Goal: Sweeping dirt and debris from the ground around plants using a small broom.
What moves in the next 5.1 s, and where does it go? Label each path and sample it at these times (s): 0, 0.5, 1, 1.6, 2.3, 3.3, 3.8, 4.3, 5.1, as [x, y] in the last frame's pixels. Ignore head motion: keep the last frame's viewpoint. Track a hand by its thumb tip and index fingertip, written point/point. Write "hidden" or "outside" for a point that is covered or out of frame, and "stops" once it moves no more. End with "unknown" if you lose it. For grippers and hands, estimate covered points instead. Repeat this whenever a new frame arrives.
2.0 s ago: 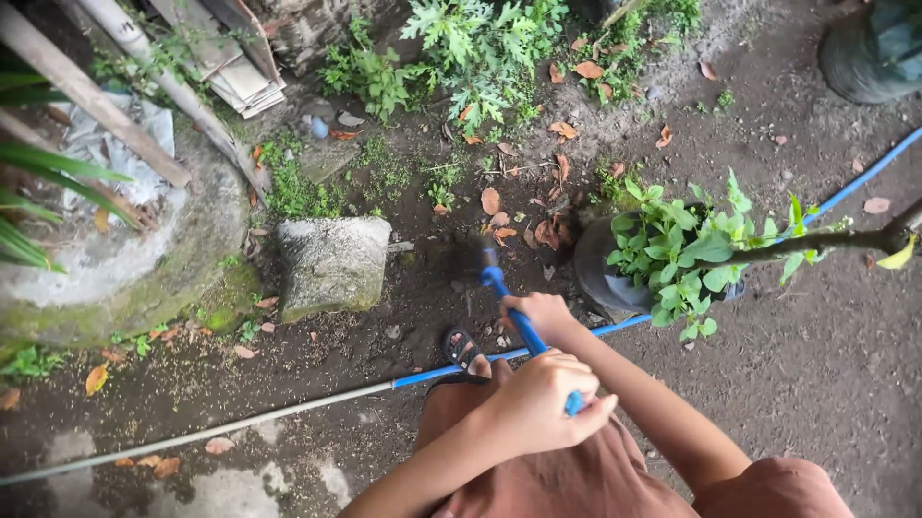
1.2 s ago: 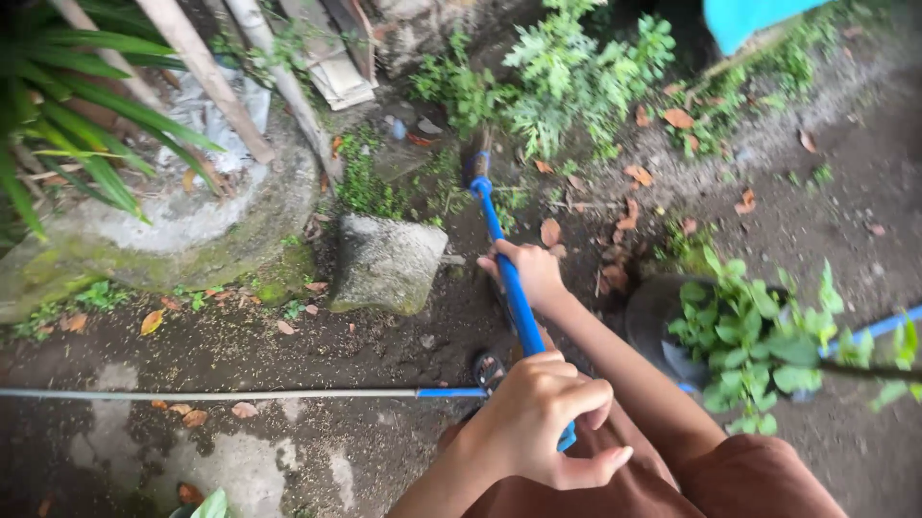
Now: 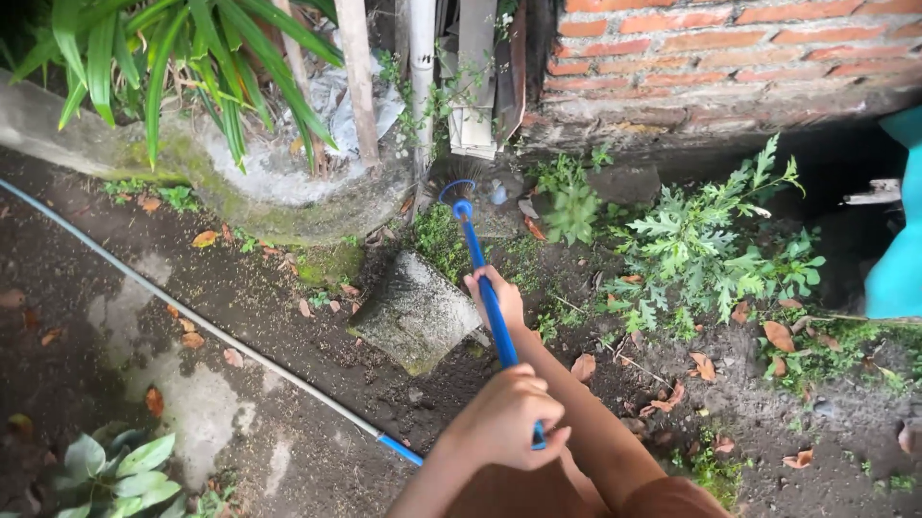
broom with blue handle: [488, 299] [484, 328] [444, 344] [499, 358] [581, 336] [565, 384] [554, 363] [541, 400] [547, 463]
left hand: [563, 437]/[527, 439] [554, 505]/[507, 517] [449, 472]/[409, 496] outside [647, 506]/[600, 503] outside outside/[555, 505] outside outside
right hand: [466, 279]/[476, 282] [460, 312]/[476, 308] [434, 317]/[449, 314] [479, 340]/[497, 335] [550, 298]/[560, 304] [525, 348]/[546, 346] [532, 321]/[538, 324] [515, 361]/[528, 368] [527, 421]/[538, 430]

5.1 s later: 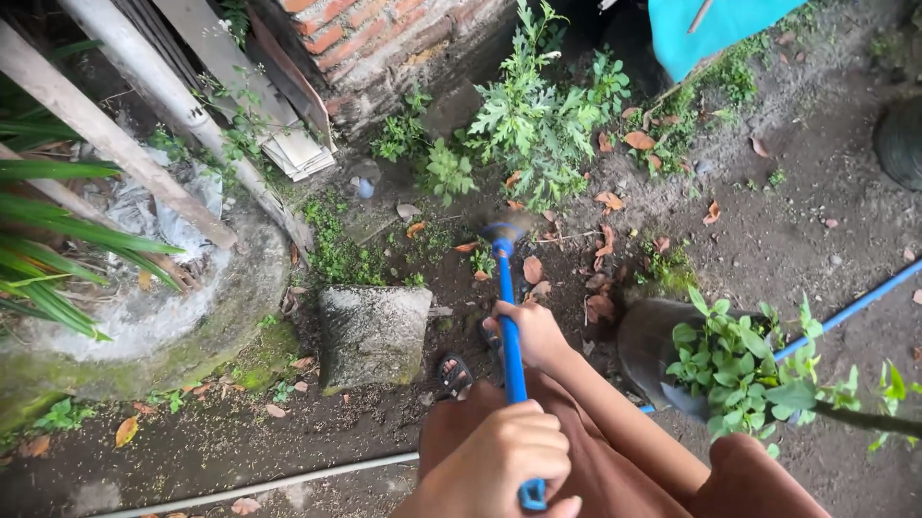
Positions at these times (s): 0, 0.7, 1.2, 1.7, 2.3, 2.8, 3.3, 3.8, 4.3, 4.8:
broom with blue handle: [510, 328] [506, 370] [530, 391] [588, 384] [693, 414] [755, 457] [768, 426] [774, 466] [674, 425] [570, 313]
left hand: [571, 503]/[527, 486] [512, 478]/[485, 493] outside outside outside outside outside outside outside [642, 401]/[617, 406]
right hand: [488, 321]/[502, 321] [495, 359]/[502, 349] [500, 381]/[512, 374] [553, 361]/[565, 360] [643, 398]/[651, 395] [686, 428]/[693, 423] [708, 402]/[717, 398] [705, 444]/[715, 437] [617, 404]/[625, 395] [533, 314]/[538, 310]

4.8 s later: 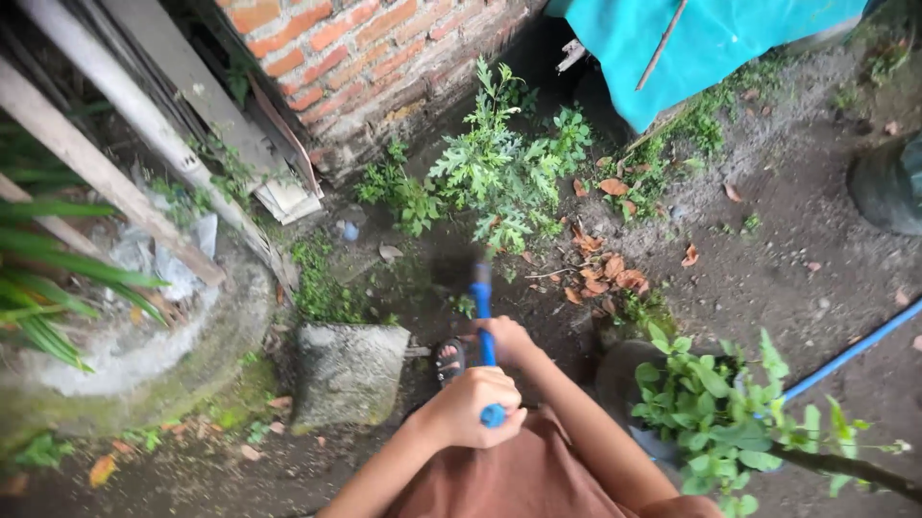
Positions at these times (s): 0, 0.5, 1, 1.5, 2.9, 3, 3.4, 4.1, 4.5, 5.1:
broom with blue handle: [486, 335] [489, 289] [491, 256] [518, 226] [556, 206] [546, 211] [538, 246] [534, 296] [534, 296] [648, 235]
left hand: [522, 413]/[496, 417] [497, 372]/[461, 367] [474, 308]/[449, 303] [542, 328]/[521, 326] [586, 272]/[566, 266] [581, 277]/[562, 271] [530, 308]/[508, 305] [509, 361]/[487, 355] [569, 411]/[542, 391] [671, 288]/[643, 286]
right hand: [468, 341]/[475, 338] [472, 295]/[486, 300] [481, 264]/[492, 266] [500, 226]/[508, 234] [529, 212]/[538, 221] [521, 220]/[529, 229] [520, 256]/[531, 262] [521, 299]/[531, 299] [509, 300]/[522, 304] [614, 254]/[624, 259]

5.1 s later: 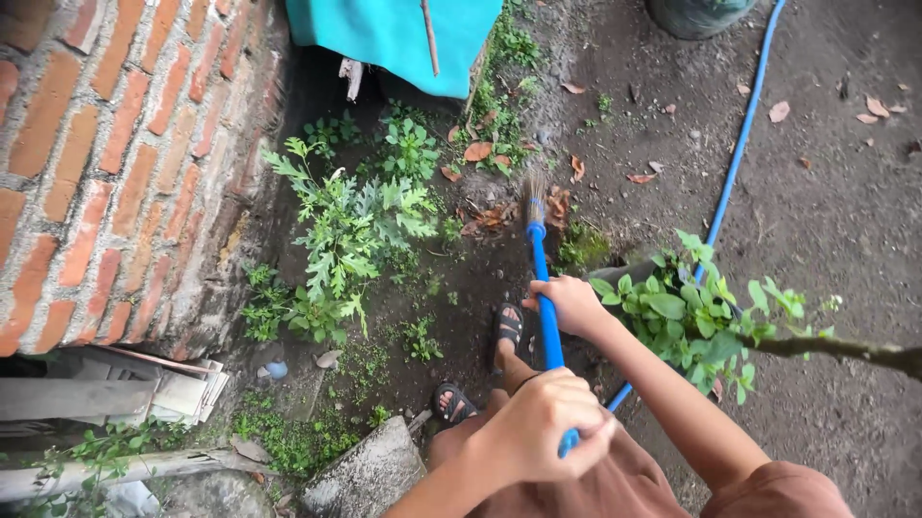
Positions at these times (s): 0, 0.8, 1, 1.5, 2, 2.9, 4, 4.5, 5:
broom with blue handle: [546, 307] [574, 223] [570, 185] [467, 112] [384, 92] [353, 61] [361, 47] [369, 90] [454, 68]
left hand: [612, 433]/[584, 444] [660, 276]/[634, 292] [657, 250]/[632, 268] [568, 166]/[545, 177] [436, 108]/[416, 121] [353, 55]/[319, 61] [355, 55]/[309, 55] [377, 97]/[345, 100] [450, 93]/[428, 101]
right hand: [526, 306]/[536, 300] [551, 238]/[563, 235] [548, 203]/[562, 202] [459, 127]/[463, 138] [379, 115]/[389, 120] [351, 102]/[367, 107] [355, 92]/[376, 94] [364, 125]/[379, 126] [441, 107]/[462, 115]

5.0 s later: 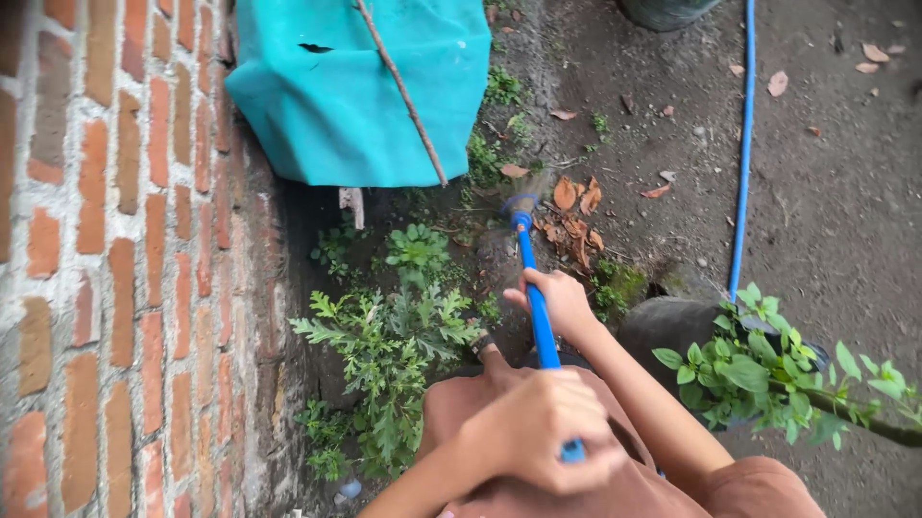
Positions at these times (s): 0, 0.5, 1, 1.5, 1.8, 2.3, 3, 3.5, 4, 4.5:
broom with blue handle: [536, 299] [549, 318] [550, 323] [564, 300] [574, 299] [566, 254] [632, 153] [589, 172] [553, 239] [549, 284]
left hand: [607, 450]/[575, 448] [640, 427]/[602, 419] [660, 515]/[611, 515] [601, 403]/[572, 406] [612, 442]/[593, 446] [651, 344]/[617, 342] [787, 254]/[733, 259] [618, 232]/[587, 236] [645, 298]/[608, 305] [629, 465]/[585, 454]
right hand: [506, 297]/[527, 293] [526, 320]/[537, 314] [520, 313]/[536, 305] [545, 294]/[550, 288] [550, 280]/[559, 278] [535, 252]/[543, 250] [587, 169]/[594, 172] [559, 186]/[570, 188] [517, 249]/[526, 250] [513, 276]/[524, 277]

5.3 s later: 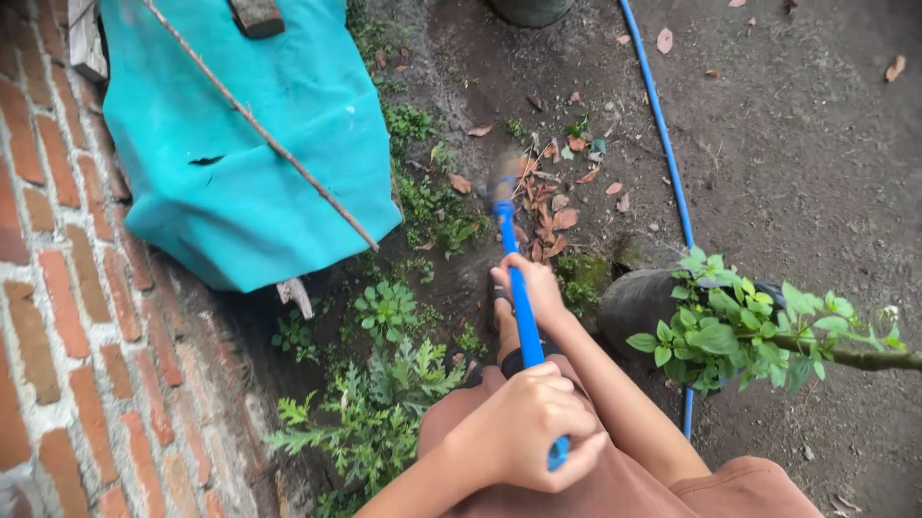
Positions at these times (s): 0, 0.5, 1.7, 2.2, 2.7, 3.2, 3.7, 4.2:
broom with blue handle: [520, 295] [526, 204] [470, 38] [475, 40] outside outside outside outside
left hand: [597, 444]/[567, 449] [564, 261]/[539, 273] [492, 23]/[459, 36] [451, 3]/[424, 12] outside outside outside outside
right hand: [495, 271]/[506, 275] [508, 213]/[519, 210] [456, 84]/[472, 89] [471, 85]/[487, 94] outside outside outside outside

